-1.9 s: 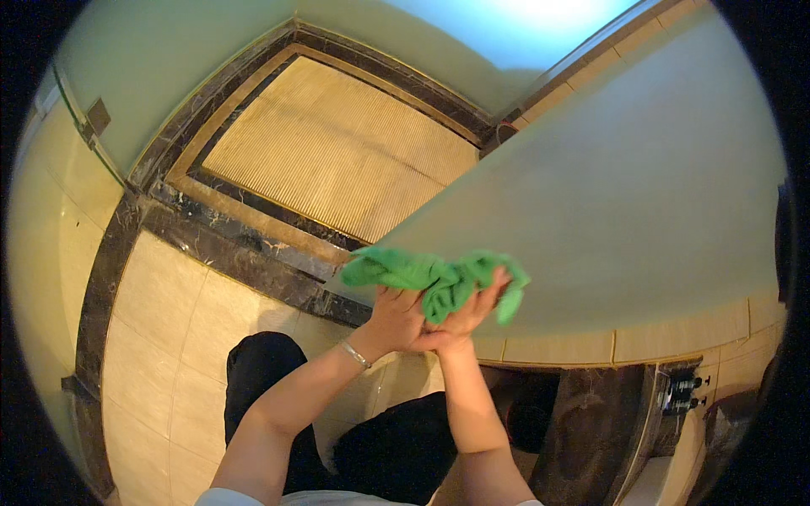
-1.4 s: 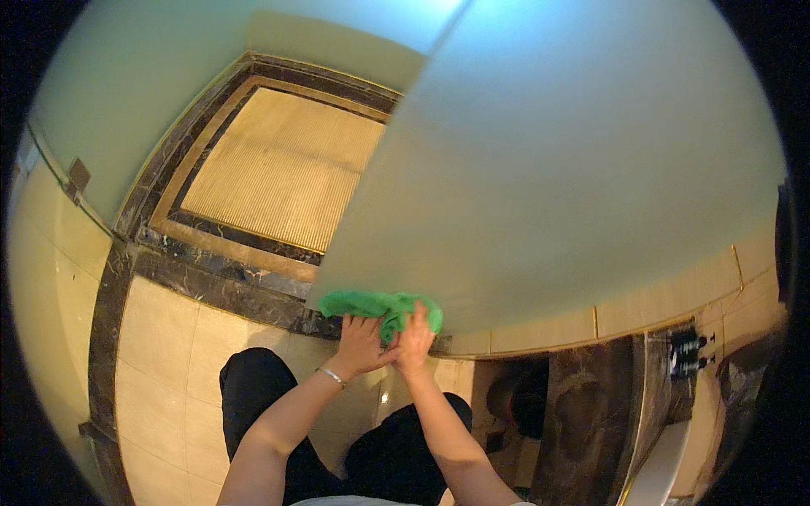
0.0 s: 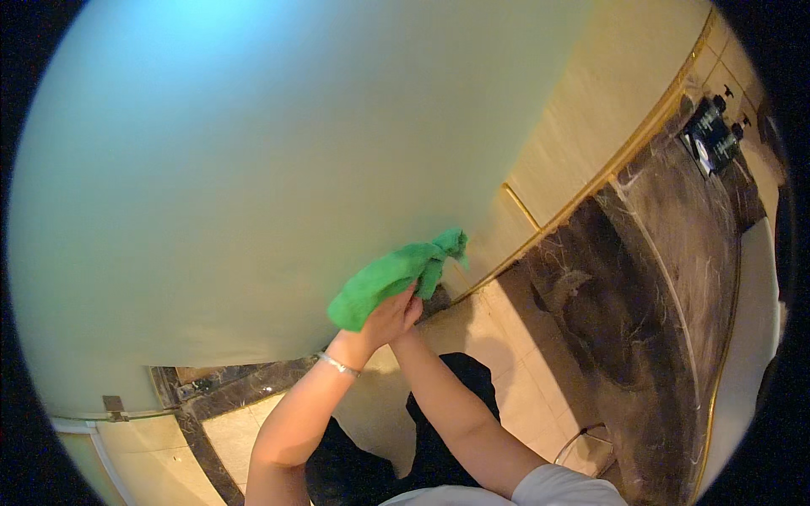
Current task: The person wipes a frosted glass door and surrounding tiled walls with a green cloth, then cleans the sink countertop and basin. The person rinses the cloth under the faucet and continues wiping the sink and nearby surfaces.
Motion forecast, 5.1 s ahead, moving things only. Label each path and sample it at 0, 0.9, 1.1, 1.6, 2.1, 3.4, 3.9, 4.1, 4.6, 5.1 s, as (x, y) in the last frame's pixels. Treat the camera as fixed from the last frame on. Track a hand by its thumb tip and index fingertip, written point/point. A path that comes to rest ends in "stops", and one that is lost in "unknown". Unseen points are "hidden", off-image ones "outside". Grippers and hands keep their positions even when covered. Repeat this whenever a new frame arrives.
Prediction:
green cloth: (395, 273) (365, 323) (414, 288) (430, 250) (430, 229) hidden hidden hidden hidden hidden
left hand: (415, 302)/(413, 270) (378, 333)/(383, 320) (425, 300)/(431, 282) (423, 279)/(426, 266) (425, 271)/(412, 239) unknown

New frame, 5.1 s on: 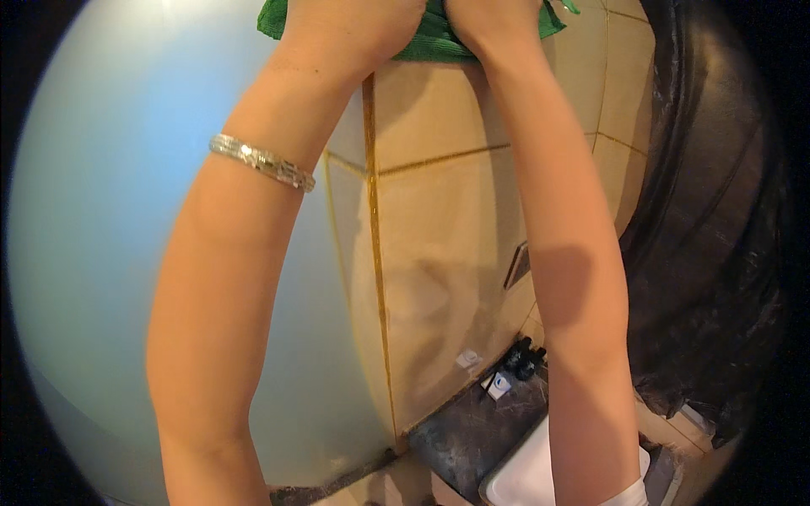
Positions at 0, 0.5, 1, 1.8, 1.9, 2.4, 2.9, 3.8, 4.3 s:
green cloth: (428, 35) (408, 191) (429, 333) (496, 191) (543, 133) (589, 96) (576, 165) (453, 338) (440, 320)
left hand: outside (395, 151)/(328, 82) (426, 340)/(371, 311) (466, 240)/(480, 174) (513, 176)/(550, 111) (576, 104)/(602, 84) (573, 187)/(585, 166) (437, 358)/(446, 324) (422, 338)/(378, 313)
right hand: outside (423, 149)/(458, 99) (431, 326)/(458, 291) (476, 178)/(523, 126) (528, 117)/(565, 75) (577, 81)/(588, 72) (573, 168)/(585, 162) (448, 355)/(466, 328) (437, 317)/(462, 289)

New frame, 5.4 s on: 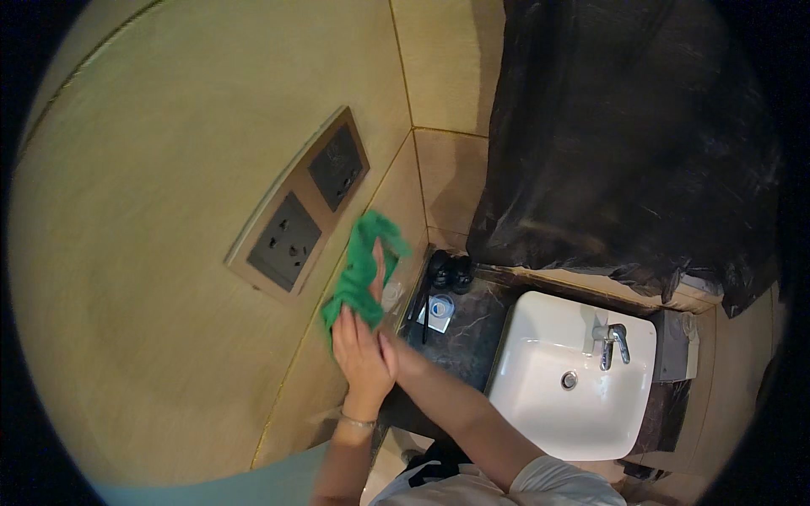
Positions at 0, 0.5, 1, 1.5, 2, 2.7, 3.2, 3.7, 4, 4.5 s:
green cloth: (359, 272) (403, 206) (383, 320) (330, 385) (355, 413) (300, 494) outside outside outside outside
left hand: (380, 337)/(356, 311) (415, 256)/(408, 221) (400, 358)/(385, 332) (375, 430)/(331, 429) (368, 443)/(344, 431) outside/(263, 505) outside outside outside outside

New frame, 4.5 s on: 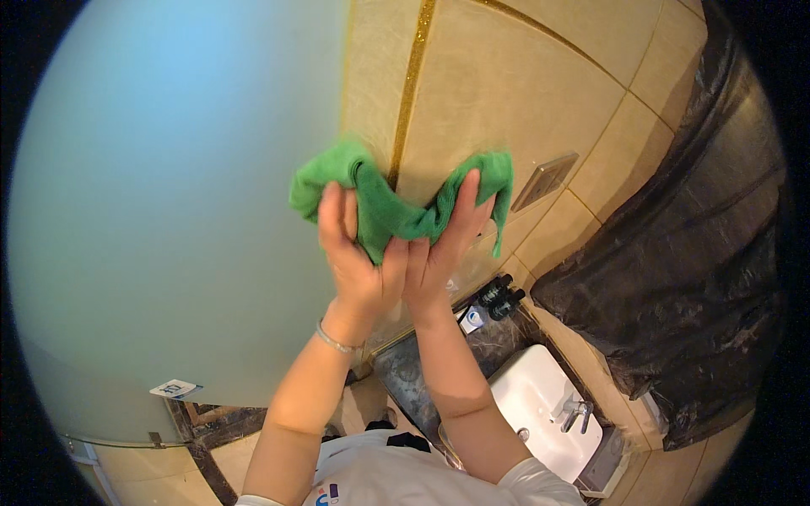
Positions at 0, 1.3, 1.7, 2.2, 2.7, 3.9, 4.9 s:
green cloth: (397, 210) (441, 37) (417, 88) (381, 291) (385, 310) (367, 330) (426, 304)
left hand: (402, 232)/(321, 183) (463, 65)/outside (434, 106)/(393, 19) (392, 294)/(363, 264) (393, 317)/(364, 283) (370, 342)/(357, 317) (428, 326)/(410, 319)
right hand: (413, 228)/(474, 172) (470, 89)/(542, 38) (436, 119)/(520, 74) (394, 287)/(433, 265) (395, 314)/(429, 290) (372, 336)/(394, 327) (427, 304)/(443, 294)

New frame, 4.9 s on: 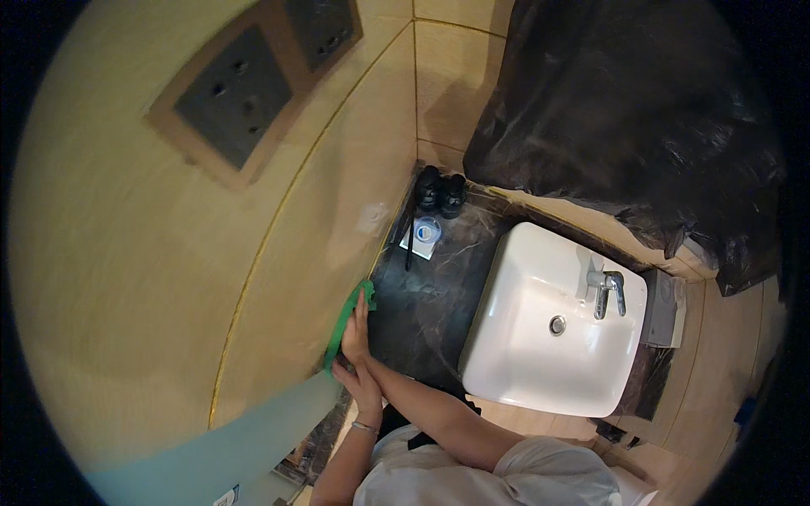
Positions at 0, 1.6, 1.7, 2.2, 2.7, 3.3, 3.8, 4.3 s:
green cloth: (344, 321) (376, 240) (372, 246) (342, 333) (354, 326) (410, 320) (445, 253) (443, 259)
left hand: (358, 358)/(338, 353) (388, 274)/(374, 274) (385, 281)/(370, 281) (351, 371)/(343, 367) (373, 358)/(349, 347) (403, 339)/(390, 320) (449, 299)/(440, 273) (445, 303)/(438, 274)
right hand: (348, 315)/(360, 290) (386, 223)/(396, 207) (383, 230)/(393, 213) (345, 331)/(359, 310) (363, 310)/(374, 293) (425, 315)/(448, 299) (448, 241)/(461, 224) (446, 242)/(459, 226)

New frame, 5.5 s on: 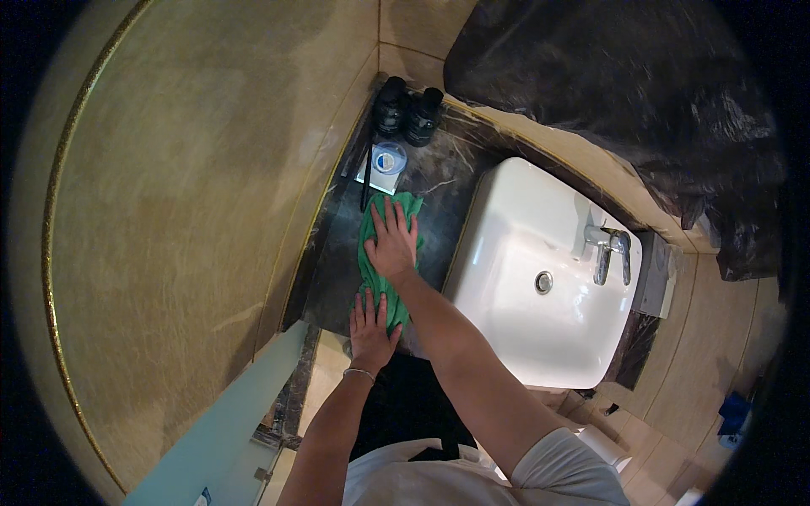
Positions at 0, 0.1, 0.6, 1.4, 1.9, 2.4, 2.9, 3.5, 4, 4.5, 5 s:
green cloth: (382, 263) (381, 262) (369, 273) (396, 276) (415, 182) (393, 271) (386, 347) (448, 380) (579, 380) (620, 330) (623, 347)
left hand: (400, 326)/(382, 294) (400, 323)/(381, 292) (376, 323)/(358, 294) (397, 315)/(384, 286) (427, 233)/(410, 200) (389, 312)/(382, 282) (382, 367)/(375, 348) (451, 399)/(446, 383) (572, 395)/(577, 381) (613, 365)/(616, 346) (612, 364)/(617, 353)
right hand: (371, 239)/(377, 207) (370, 236)/(376, 204) (367, 240)/(377, 211) (408, 263)/(435, 247) (418, 172)/(442, 148) (406, 255)/(430, 236) (393, 363)/(403, 342) (456, 395)/(460, 382) (579, 389)/(581, 381) (618, 327)/(623, 316) (628, 343)/(636, 335)

